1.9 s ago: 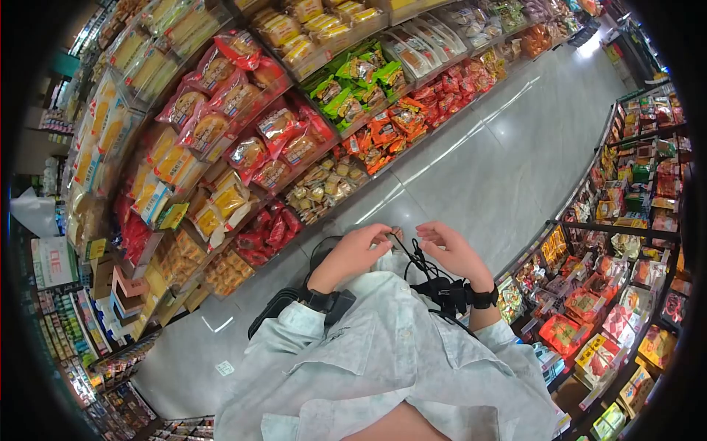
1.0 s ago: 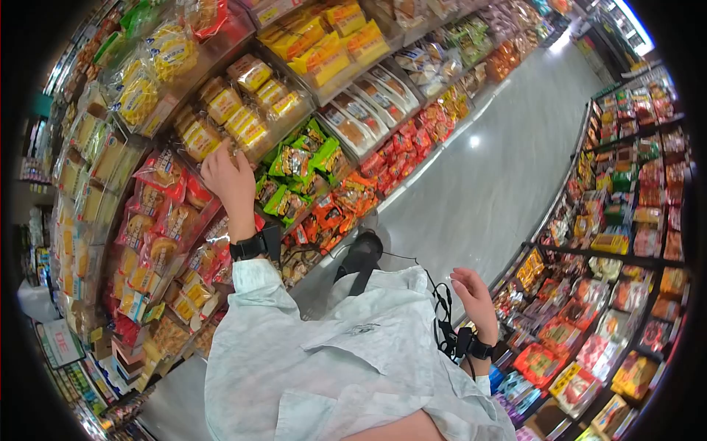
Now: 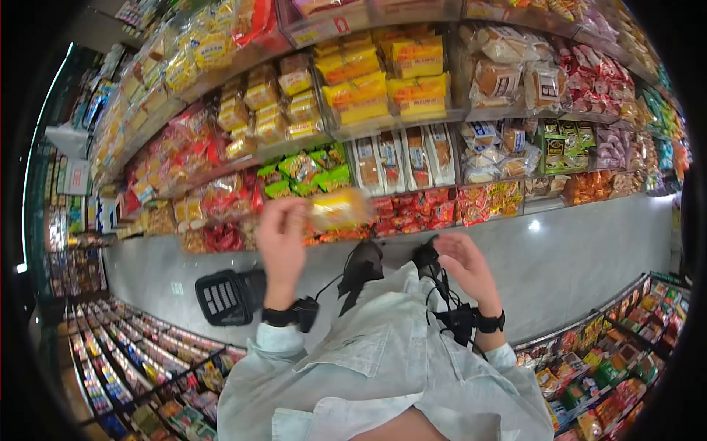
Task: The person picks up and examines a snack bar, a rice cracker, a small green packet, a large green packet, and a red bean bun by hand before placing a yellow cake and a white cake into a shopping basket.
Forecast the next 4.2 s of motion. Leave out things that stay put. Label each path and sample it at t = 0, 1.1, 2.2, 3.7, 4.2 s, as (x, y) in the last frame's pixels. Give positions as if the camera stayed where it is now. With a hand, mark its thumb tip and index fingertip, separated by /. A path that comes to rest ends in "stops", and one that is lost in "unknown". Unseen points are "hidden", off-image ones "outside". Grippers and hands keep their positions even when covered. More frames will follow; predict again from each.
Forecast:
small yellow cake in clear wrapper: (337, 209) (301, 349) (290, 200) (235, 146) (241, 146)
left hand: (298, 206)/(300, 203) (281, 356)/(287, 341) (279, 223)/(265, 203) (257, 162)/(253, 140) (331, 260)/(334, 254)
right hand: (442, 260)/(443, 236) (308, 357)/(301, 334) (297, 210)/(294, 183) (361, 304)/(376, 291) (433, 340)/(444, 328)

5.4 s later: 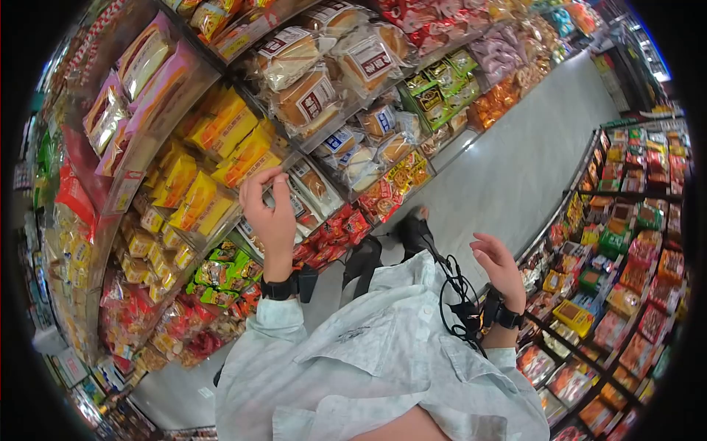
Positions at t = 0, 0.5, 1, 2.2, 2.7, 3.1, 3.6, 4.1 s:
wrapped bread with dark red label: (368, 61) (368, 61) (404, 98) (448, 300) (474, 299) (540, 255) (581, 222) (553, 218)
left hand: (279, 179)/(278, 173) (377, 108)/(352, 91) (419, 145)/(395, 139) (447, 323)/(424, 304) (469, 320)/(458, 308) (528, 269)/(521, 259) (581, 240)/(569, 227) (551, 236)/(535, 227)
right hand: (477, 254)/(476, 237) (479, 143)/(468, 129) (464, 119)/(440, 108) (472, 296)/(463, 276) (495, 293)/(497, 279) (559, 248)/(557, 246) (588, 212)/(585, 207) (564, 208)/(563, 202)

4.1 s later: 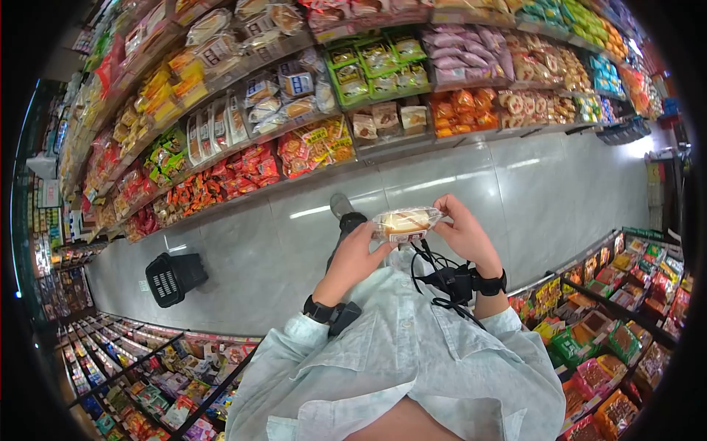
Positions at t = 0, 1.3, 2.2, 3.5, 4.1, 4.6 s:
wrapped bread with dark red label: (405, 223) (244, 28) (252, 21) (254, 29) stops
left hand: (394, 245)/(382, 226) (224, 48)/(235, 15) (257, 28)/(245, 12) (285, 161)/(270, 171) (332, 192)/(316, 200) (288, 122)/(283, 130)
right hand: (435, 222)/(434, 212) (270, 43)/(265, 26) (268, 37)/(263, 18) (350, 183)/(349, 164) (393, 195)/(389, 178) (391, 152)/(392, 138)

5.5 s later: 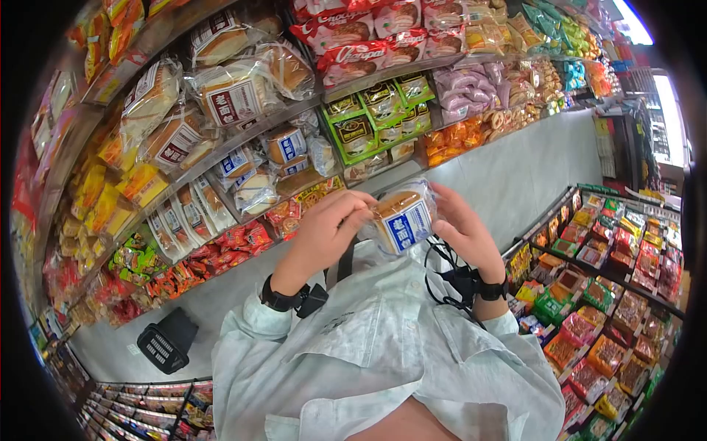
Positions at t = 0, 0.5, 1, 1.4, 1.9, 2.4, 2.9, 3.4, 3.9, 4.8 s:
wrapped bread with blue label: (402, 219) (439, 210) (442, 227) (409, 258) (340, 305) (298, 206) (297, 173) stops
left hand: (368, 211)/(362, 214) (454, 235)/(430, 223) (466, 259)/(439, 245) (406, 307)/(390, 297) (317, 343)/(310, 331) (278, 240)/(270, 227) (300, 192)/(285, 176) (300, 209)/(281, 184) (300, 293)/(290, 278) (437, 282)/(430, 266)
right hand: (434, 220)/(428, 190) (484, 196)/(473, 187) (484, 196)/(470, 203) (439, 238)/(428, 239) (351, 315)/(343, 303) (323, 222)/(317, 188) (322, 178)/(315, 167) (318, 201)/(312, 187) (365, 299)/(363, 282) (479, 292)/(475, 280)

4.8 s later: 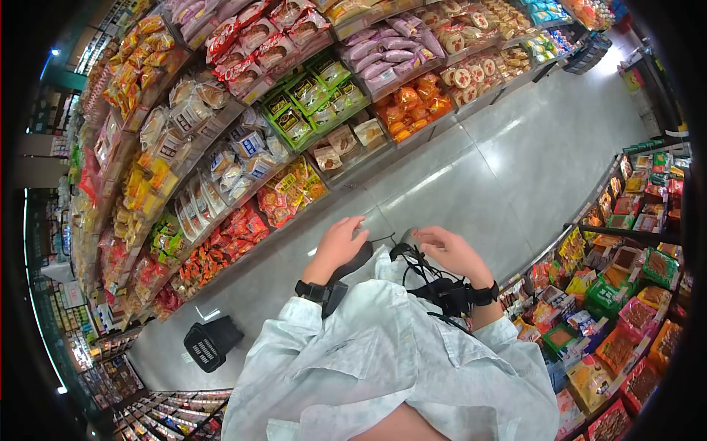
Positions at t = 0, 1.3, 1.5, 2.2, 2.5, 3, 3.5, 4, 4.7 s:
small green snack packet: (299, 132) (299, 131) (291, 123) (334, 68) (329, 71) (304, 117) (299, 120) stops
left hand: (365, 233)/(361, 220) (300, 132)/(284, 124) (290, 127)/(283, 121) (318, 75)/(314, 70) (328, 75)/(328, 76) (300, 117)/(284, 115) (319, 142)/(303, 128) (348, 123)/(329, 111) (449, 98)/(442, 92)
right hand: (424, 246)/(421, 232) (373, 124)/(376, 115) (350, 108)/(352, 99) (323, 58)/(325, 58) (327, 72)/(325, 63) (331, 93)/(327, 87) (363, 134)/(363, 126) (439, 130)/(434, 121) (526, 147)/(518, 137)

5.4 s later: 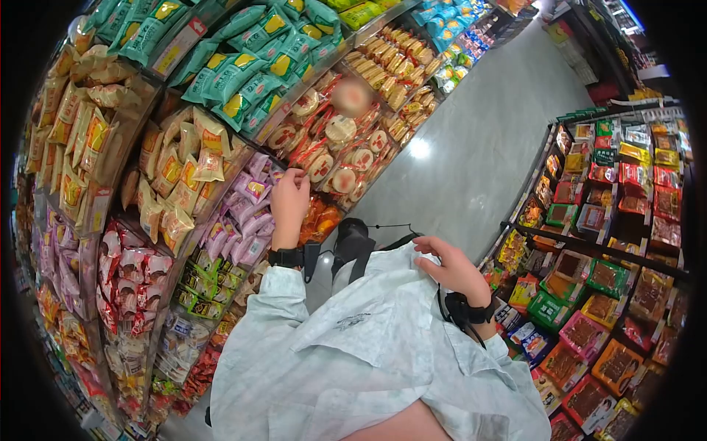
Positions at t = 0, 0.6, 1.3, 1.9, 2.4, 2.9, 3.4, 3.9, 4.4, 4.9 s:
round white pastry in red-printed wrapper: (320, 168) (405, 201) (459, 239) (427, 262) (370, 294) (334, 196) (323, 157) (311, 156) hidden hidden
left hand: (304, 179)/(299, 174) (379, 211)/(377, 209) (474, 250)/(458, 239) (431, 284)/(424, 281) (378, 316)/(373, 305) (328, 216)/(319, 203) (317, 162)/(305, 165) (314, 169)/(303, 167) (303, 253)/(294, 245) (320, 297)/(310, 287)
right hand: (418, 263)/(417, 244) (445, 217)/(438, 191) (475, 234)/(465, 221) (449, 244)/(427, 264) (384, 318)/(382, 298) (354, 218)/(347, 203) (343, 159)/(335, 154) (323, 157)/(313, 148) (340, 256)/(335, 240) (352, 306)/(346, 289)

